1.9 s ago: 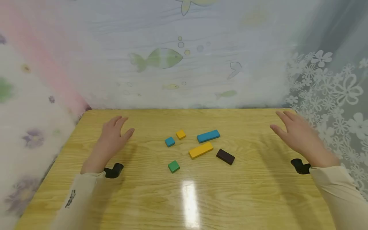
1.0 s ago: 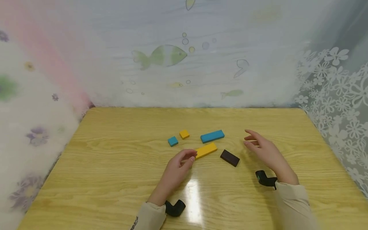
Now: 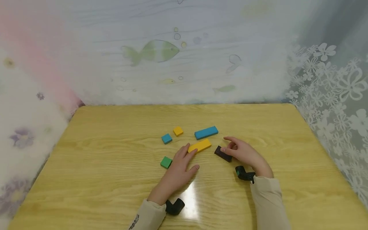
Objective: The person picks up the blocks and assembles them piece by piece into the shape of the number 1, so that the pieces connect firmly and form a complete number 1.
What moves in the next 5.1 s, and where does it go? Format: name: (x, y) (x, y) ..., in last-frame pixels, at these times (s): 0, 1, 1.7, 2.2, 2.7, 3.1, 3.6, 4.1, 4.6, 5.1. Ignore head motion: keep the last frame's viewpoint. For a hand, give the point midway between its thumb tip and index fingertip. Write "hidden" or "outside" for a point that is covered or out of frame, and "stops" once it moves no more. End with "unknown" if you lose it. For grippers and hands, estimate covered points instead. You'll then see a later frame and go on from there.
long yellow block: (200, 146) (200, 150) (201, 156) (201, 156) (202, 163) (202, 167) (201, 171) stops
dark brown block: (223, 154) (224, 151) (225, 150) (222, 150) (222, 150) (220, 149) (217, 151) (211, 152) (208, 153) (204, 155)
left hand: (196, 157) (194, 161) (195, 161) (196, 161) (193, 163) (195, 169) (193, 172) stops
right hand: (220, 144) (220, 145) (220, 145) (217, 145) (217, 145) (216, 145) (213, 146) (207, 147) (203, 149) (200, 150)

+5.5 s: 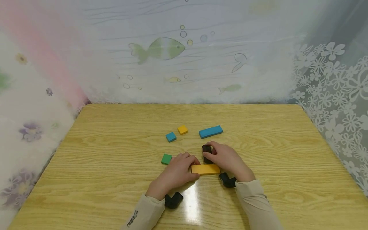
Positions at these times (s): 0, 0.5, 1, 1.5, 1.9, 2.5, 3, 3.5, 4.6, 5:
long yellow block: (206, 169) (206, 169) (206, 170) (206, 169) (204, 171) (204, 173) (204, 174) (206, 177) (205, 179) (203, 179)
dark brown block: (207, 154) (207, 155) (206, 156) (204, 155) (203, 158) (203, 160) (203, 160) (204, 163) stops
left hand: (198, 171) (197, 171) (198, 171) (198, 170) (196, 172) (195, 175) (195, 175) (198, 179) stops
right hand: (203, 150) (202, 152) (202, 153) (201, 151) (199, 155) (199, 157) (200, 157) (201, 158) (206, 133) (209, 130)

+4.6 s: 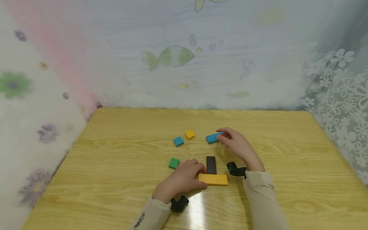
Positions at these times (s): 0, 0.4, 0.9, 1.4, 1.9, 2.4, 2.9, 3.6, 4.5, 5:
long blue block: (217, 137) (217, 137) (217, 137) (217, 138) (216, 139) (215, 142) (213, 143) (210, 144) stops
right hand: (215, 134) (218, 130) (217, 135) (218, 138) (216, 141) (214, 142) (211, 140) (208, 141) stops

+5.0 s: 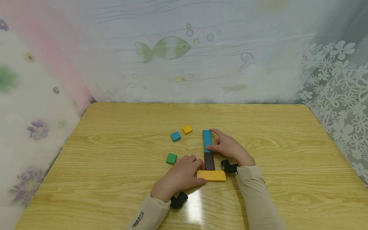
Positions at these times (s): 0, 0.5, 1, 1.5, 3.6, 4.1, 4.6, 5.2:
right hand: (206, 138) (206, 139) (206, 139) (206, 139) (206, 138) (206, 138) (209, 132) (199, 130)

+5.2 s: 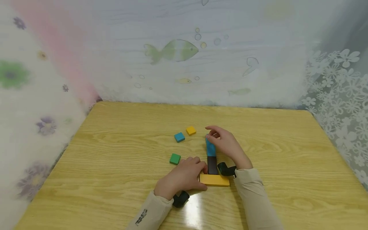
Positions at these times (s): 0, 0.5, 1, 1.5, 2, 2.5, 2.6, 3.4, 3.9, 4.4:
small yellow square block: (191, 130) (191, 130) (191, 130) (191, 131) (191, 131) (200, 124) (204, 125) (210, 127) (210, 130) (211, 130)
right hand: (204, 132) (199, 130) (193, 129) (188, 131) (188, 132) (199, 124) (203, 124) (209, 127) stops

